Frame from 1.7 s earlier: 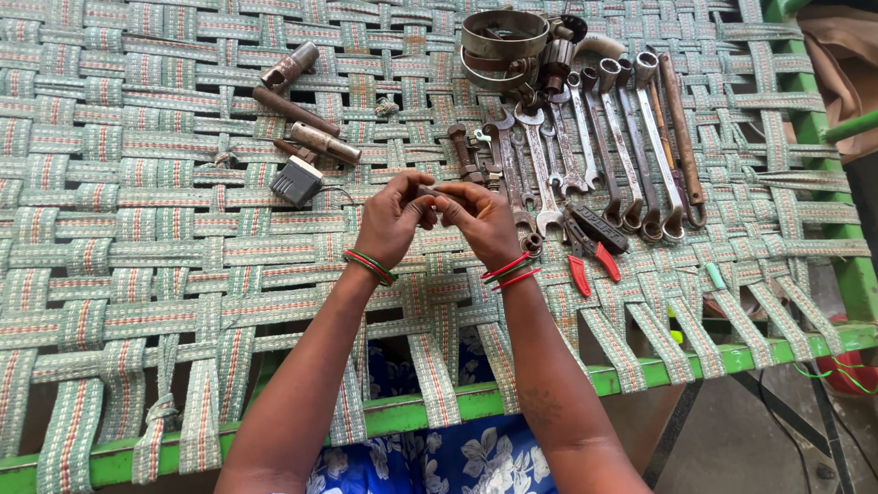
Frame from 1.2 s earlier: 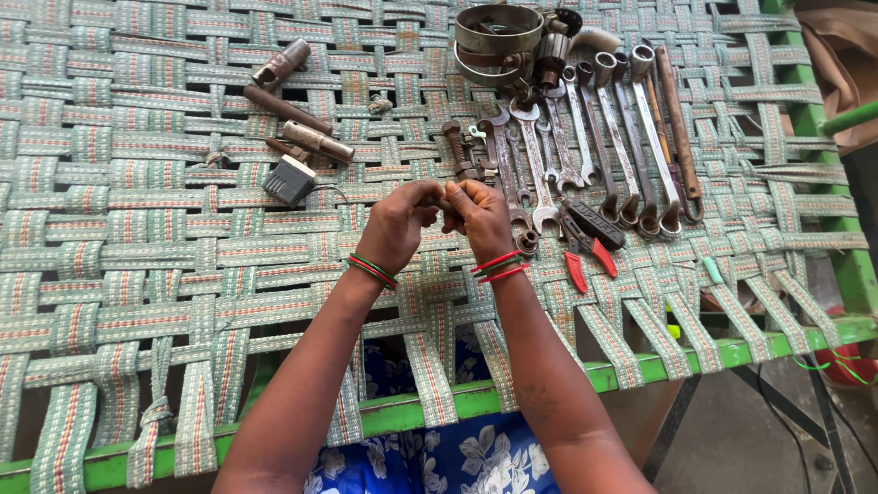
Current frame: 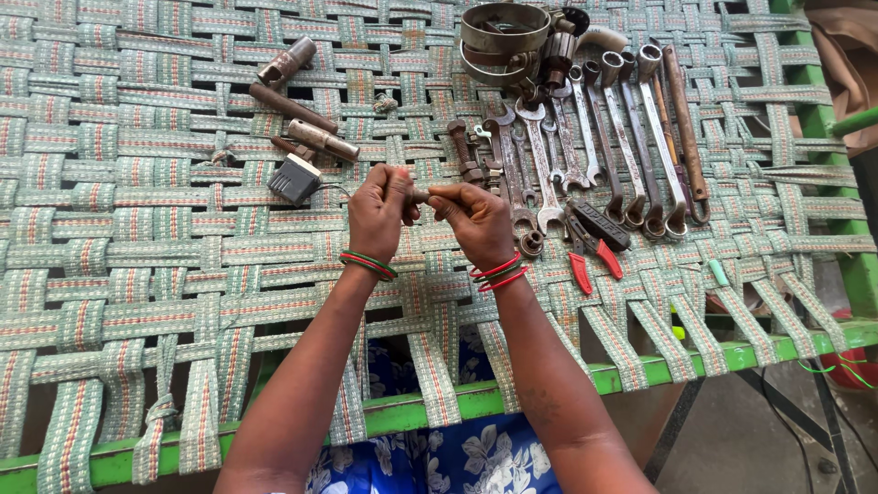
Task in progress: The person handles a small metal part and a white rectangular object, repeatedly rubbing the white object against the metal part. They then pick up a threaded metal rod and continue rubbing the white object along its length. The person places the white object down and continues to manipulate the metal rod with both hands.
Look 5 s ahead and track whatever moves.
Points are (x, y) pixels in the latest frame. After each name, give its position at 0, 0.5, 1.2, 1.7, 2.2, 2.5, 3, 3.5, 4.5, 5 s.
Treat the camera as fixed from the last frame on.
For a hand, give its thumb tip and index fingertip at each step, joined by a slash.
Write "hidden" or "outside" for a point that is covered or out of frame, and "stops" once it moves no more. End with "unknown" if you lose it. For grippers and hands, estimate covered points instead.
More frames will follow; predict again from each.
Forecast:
small rusty bolt: (418, 196) (418, 196) (560, 162) (537, 165) (532, 170) (532, 174) (532, 181) stops
black and white adapter box with a short wire: (295, 180) (295, 180) (295, 180) (295, 180) (295, 180) (295, 180) (312, 174) (405, 186) stops
left hand: (404, 172)/(408, 190) (410, 176)/(412, 190) (417, 188)/(422, 197) (419, 190)/(422, 200) (410, 187)/(412, 195) (382, 182)/(371, 171) (326, 194)/(284, 160) (417, 213)/(400, 164) (414, 213)/(416, 156) (407, 212)/(413, 159)
right hand: (433, 203)/(431, 190) (423, 208)/(422, 193) (555, 171)/(566, 164) (533, 173)/(542, 168) (534, 178)/(542, 176) (505, 159)/(511, 158) (420, 197)/(423, 192) (419, 194)/(417, 177) (419, 209)/(421, 174) (417, 206)/(422, 176)

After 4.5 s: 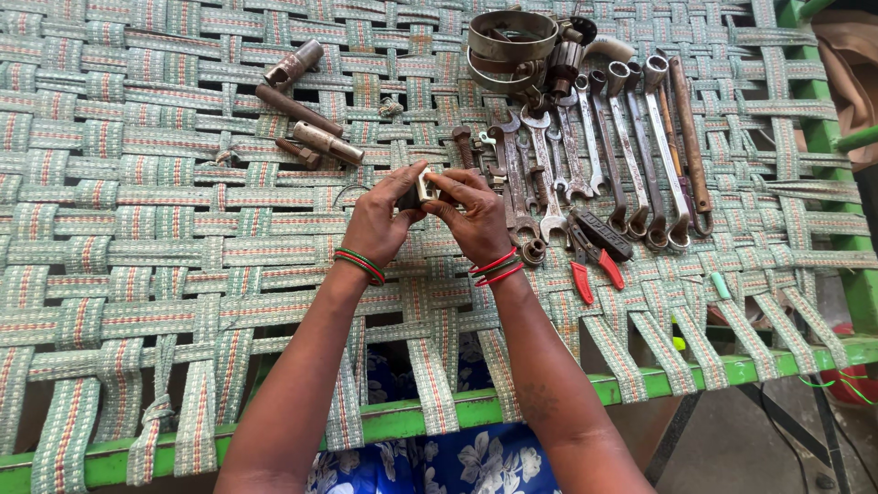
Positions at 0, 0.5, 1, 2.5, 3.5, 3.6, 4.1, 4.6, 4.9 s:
left hand: (421, 214)/(425, 157) (415, 212)/(422, 160) (413, 211)/(423, 163) (433, 215)/(426, 165) (421, 213)/(418, 161) (426, 214)/(427, 166) (410, 192)/(426, 160) (413, 182)/(423, 155) (409, 180)/(426, 173)
right hand: (426, 210)/(429, 175) (424, 207)/(430, 177) (425, 205)/(432, 183) (433, 197)/(431, 186) (424, 211)/(425, 202) (443, 187)/(434, 182) (442, 189)/(440, 179) (438, 196)/(436, 192) (429, 198)/(427, 172)

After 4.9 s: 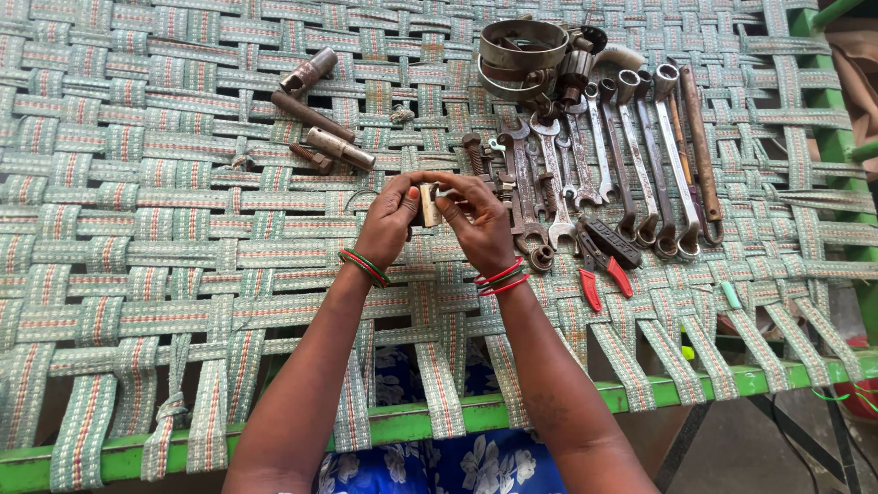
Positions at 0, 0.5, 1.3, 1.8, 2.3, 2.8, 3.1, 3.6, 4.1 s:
left hand: (418, 186)/(435, 180) (413, 184)/(431, 194) (414, 181)/(427, 200) (420, 187)/(428, 201) (414, 185)/(430, 199) (414, 184)/(427, 199) (415, 184)/(425, 197) (420, 188)/(427, 202) (419, 189)/(431, 202)
right hand: (438, 204)/(436, 179) (435, 214)/(435, 203) (429, 223)/(431, 190) (433, 209)/(435, 195) (439, 205)/(435, 190) (432, 211)/(433, 200) (432, 213)/(432, 198) (436, 211)/(436, 200) (448, 195)/(440, 188)

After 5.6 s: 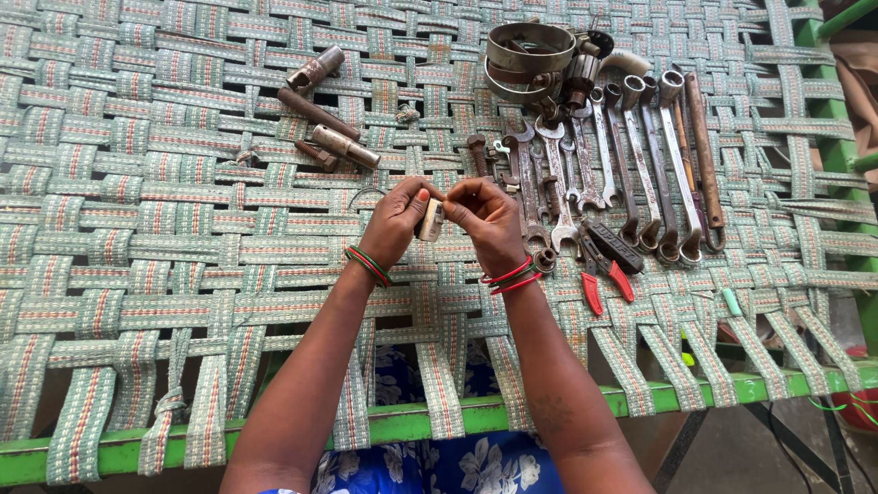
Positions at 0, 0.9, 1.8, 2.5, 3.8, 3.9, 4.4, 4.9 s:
right hand: (448, 206)/(452, 195) (425, 230)/(434, 201) (443, 202)/(446, 189) (438, 210)/(430, 193) (442, 210)/(441, 202) (443, 209)/(441, 201) (448, 205)/(446, 196) (442, 212)/(440, 190)

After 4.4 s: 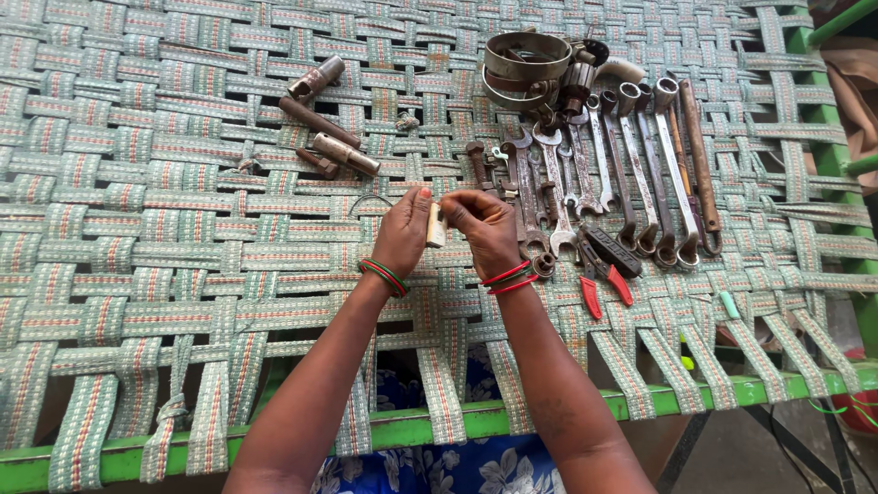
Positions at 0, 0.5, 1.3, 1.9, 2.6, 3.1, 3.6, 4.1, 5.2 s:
black and white adapter box with a short wire: (435, 225) (430, 214) (431, 206) (431, 207) (425, 213) (428, 215) (431, 214) (433, 224) (422, 211)
left hand: (426, 191)/(435, 211) (428, 189)/(425, 202) (444, 205)/(436, 193) (432, 192)/(430, 191) (423, 189)/(435, 194) (424, 191)/(432, 197) (426, 191)/(429, 185) (433, 198)/(441, 195) (412, 180)/(413, 188)
right hand: (448, 206)/(446, 198) (442, 214)/(440, 192) (451, 206)/(443, 179) (448, 205)/(443, 181) (439, 214)/(440, 192) (437, 220)/(435, 190) (434, 224)/(436, 193) (441, 215)/(440, 204) (432, 229)/(435, 194)

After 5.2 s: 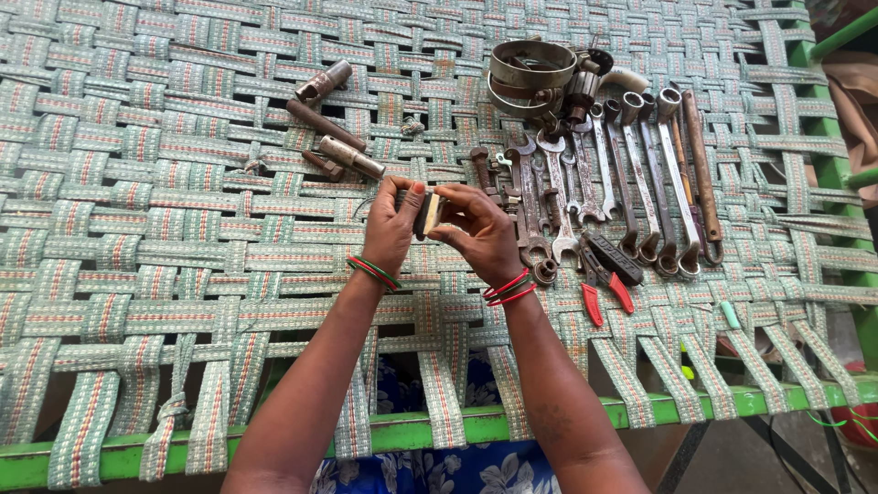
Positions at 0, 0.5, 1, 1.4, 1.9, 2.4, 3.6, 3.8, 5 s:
black and white adapter box with a short wire: (427, 214) (428, 207) (441, 214) (448, 207) (434, 204) (446, 202) (444, 204) (436, 207) (444, 215)
left hand: (417, 183)/(418, 190) (419, 186)/(419, 187) (457, 223)/(448, 196) (450, 209)/(438, 179) (445, 206)/(433, 179) (456, 212)/(442, 187) (457, 218)/(449, 188) (444, 215)/(441, 192) (448, 221)/(452, 205)
right hand: (437, 232)/(440, 197) (428, 236)/(441, 184) (467, 198)/(466, 197) (476, 195)/(468, 187) (454, 209)/(454, 189) (459, 212)/(463, 183) (454, 217)/(459, 187) (459, 210)/(454, 186) (464, 206)/(458, 202)

